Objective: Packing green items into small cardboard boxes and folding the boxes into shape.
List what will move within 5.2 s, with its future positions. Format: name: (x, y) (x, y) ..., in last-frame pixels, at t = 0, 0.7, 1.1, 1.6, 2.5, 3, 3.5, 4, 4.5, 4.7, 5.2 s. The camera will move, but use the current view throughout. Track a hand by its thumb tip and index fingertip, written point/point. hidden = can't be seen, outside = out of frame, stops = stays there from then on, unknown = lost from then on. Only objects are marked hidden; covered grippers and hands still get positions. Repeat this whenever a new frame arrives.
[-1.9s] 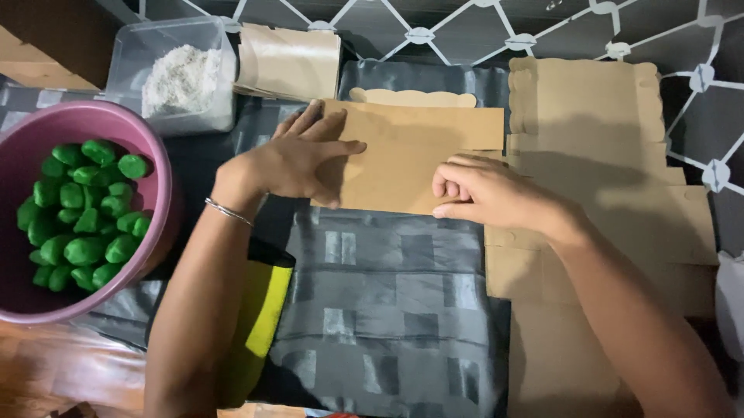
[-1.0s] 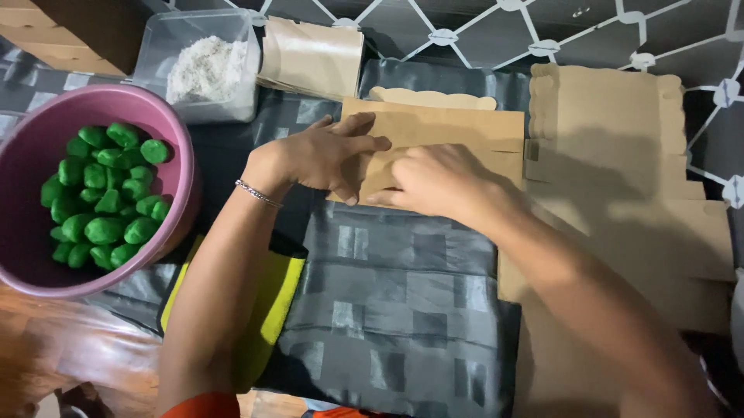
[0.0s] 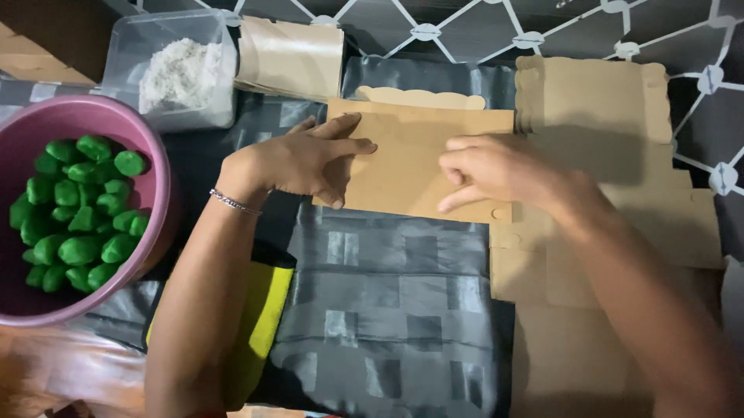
left hand: (338, 207)/(376, 147) (364, 193)/(375, 151) (431, 220)/(418, 158) (384, 203)/(388, 155) (425, 191)/(386, 148) (383, 208)/(381, 161) (402, 218)/(393, 158) (421, 221)/(416, 137) (424, 208)/(417, 133) (414, 220)/(421, 150) (411, 220)/(417, 147)
right hand: (444, 214)/(468, 181) (468, 215)/(473, 195) (464, 221)/(473, 192) (466, 218)/(471, 194) (454, 204)/(468, 194) (461, 225)/(468, 194) stops

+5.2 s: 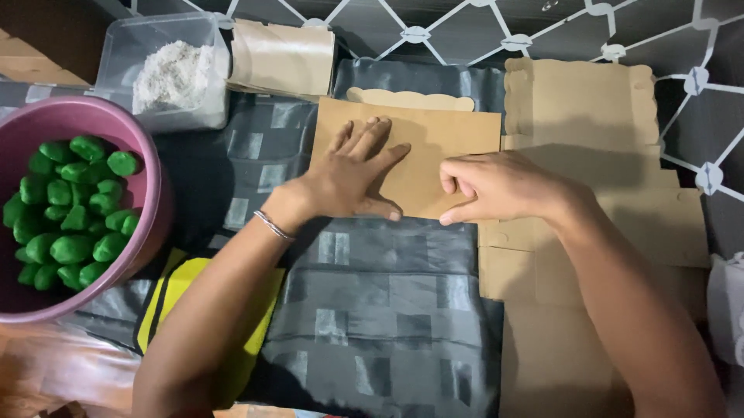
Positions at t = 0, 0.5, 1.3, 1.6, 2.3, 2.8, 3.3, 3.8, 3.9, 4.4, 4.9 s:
left hand: (402, 219)/(408, 147) (403, 212)/(397, 144) (386, 219)/(388, 150) (408, 210)/(396, 144) (396, 208)/(391, 147) (380, 211)/(387, 151) (383, 211)/(392, 144) (397, 218)/(388, 152) (388, 214)/(386, 153) (367, 219)/(376, 162) (356, 217)/(369, 160)
right hand: (451, 225)/(458, 193) (436, 209)/(456, 194) (452, 222)/(458, 192) (434, 220)/(452, 189) (445, 225)/(458, 192) (450, 223)/(459, 191) (447, 223)/(456, 188) (435, 224)/(452, 189) (438, 224)/(453, 189) (439, 220)/(456, 189) (452, 228)/(456, 192)

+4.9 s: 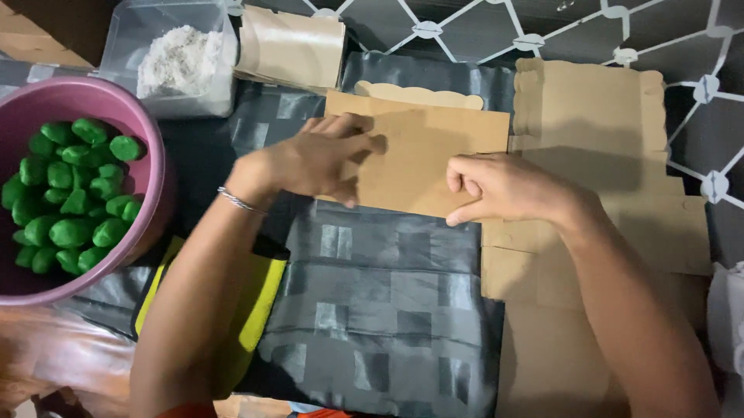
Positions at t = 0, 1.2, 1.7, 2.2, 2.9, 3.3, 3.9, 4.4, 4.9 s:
brown cardboard box blank: (414, 153) (414, 155) (416, 153) (415, 155) (413, 155) (412, 157) (412, 155) (410, 150) (410, 137)
left hand: (360, 211)/(375, 153) (384, 210)/(372, 150) (411, 216)/(379, 149) (345, 204)/(380, 147) (375, 204)/(374, 158) (436, 206)/(419, 139) (338, 200)/(341, 165) (331, 197)/(309, 139) (334, 186)/(299, 116)
right hand: (456, 226)/(462, 189) (423, 219)/(457, 194) (451, 228)/(461, 196) (355, 203)/(397, 183) (471, 230)/(474, 191) (459, 223)/(461, 185) (464, 225)/(468, 186) (462, 212)/(464, 136) (493, 146)/(499, 119)

